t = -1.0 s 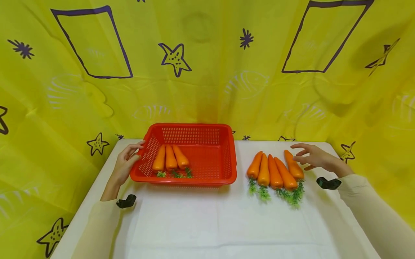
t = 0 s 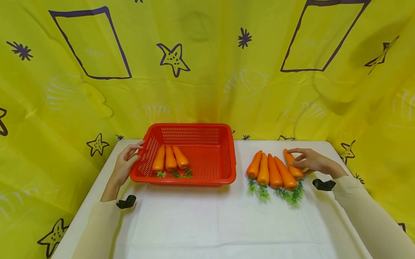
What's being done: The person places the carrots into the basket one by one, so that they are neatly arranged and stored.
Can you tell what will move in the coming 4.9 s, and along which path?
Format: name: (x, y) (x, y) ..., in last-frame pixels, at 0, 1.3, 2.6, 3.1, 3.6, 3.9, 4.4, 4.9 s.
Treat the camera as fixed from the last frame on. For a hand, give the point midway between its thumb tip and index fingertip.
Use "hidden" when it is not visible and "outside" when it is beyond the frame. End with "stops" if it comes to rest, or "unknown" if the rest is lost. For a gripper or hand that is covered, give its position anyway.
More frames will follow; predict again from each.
orange carrot with green leaves: (293, 165) (294, 165) (302, 139) (286, 136) (254, 131) (234, 130) (210, 134) (196, 145)
right hand: (293, 158) (293, 160) (304, 134) (288, 130) (254, 125) (233, 124) (208, 130) (193, 141)

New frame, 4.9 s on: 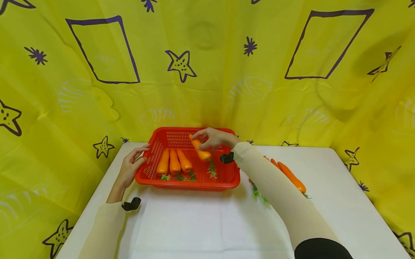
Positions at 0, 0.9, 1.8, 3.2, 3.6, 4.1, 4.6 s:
orange carrot with green leaves: (200, 148) (194, 162) stops
right hand: (197, 145) (191, 157) (191, 157) (203, 149) (222, 148) (260, 152) (287, 156)

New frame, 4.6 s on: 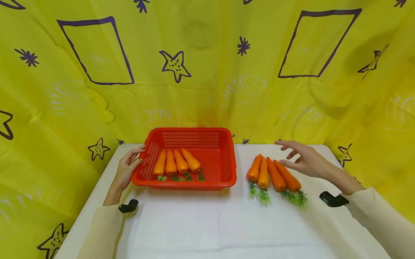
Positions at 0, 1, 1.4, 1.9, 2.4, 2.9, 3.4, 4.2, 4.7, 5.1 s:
orange carrot with green leaves: (288, 177) (288, 177) (288, 176) (288, 175) (288, 176) (288, 176) (288, 177) (293, 157) (294, 148) (285, 144)
right hand: (281, 154) (287, 164) (285, 172) (285, 172) (285, 172) (285, 173) (285, 173) (292, 152) (295, 144) (284, 139)

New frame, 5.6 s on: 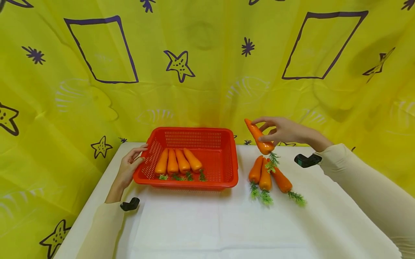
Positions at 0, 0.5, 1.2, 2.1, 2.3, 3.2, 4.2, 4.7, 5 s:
orange carrot with green leaves: (259, 137) (228, 139) (206, 154) (203, 160) stops
right hand: (258, 133) (225, 134) (203, 150) (199, 156) (199, 156) (204, 149) (259, 148) (275, 153) (279, 163)

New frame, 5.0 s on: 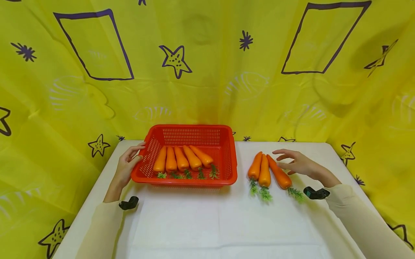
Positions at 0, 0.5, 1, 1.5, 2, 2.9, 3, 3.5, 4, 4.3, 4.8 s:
orange carrot with green leaves: (279, 173) (279, 172) (279, 172) (282, 173) (286, 159) (248, 137) (239, 135) (199, 138) (174, 148) (169, 150) (165, 154)
right hand: (279, 160) (278, 169) (278, 170) (280, 168) (286, 155) (246, 133) (237, 131) (198, 135) (173, 144) (168, 146) (164, 149)

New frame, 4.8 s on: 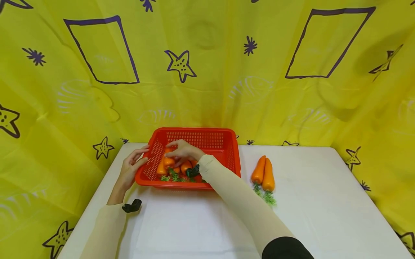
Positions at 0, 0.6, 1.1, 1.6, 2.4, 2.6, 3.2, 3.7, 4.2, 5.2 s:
right hand: (168, 152) (168, 153) (170, 152) (184, 143) (247, 138) (260, 141) (276, 151) (274, 163) (270, 169) (269, 170)

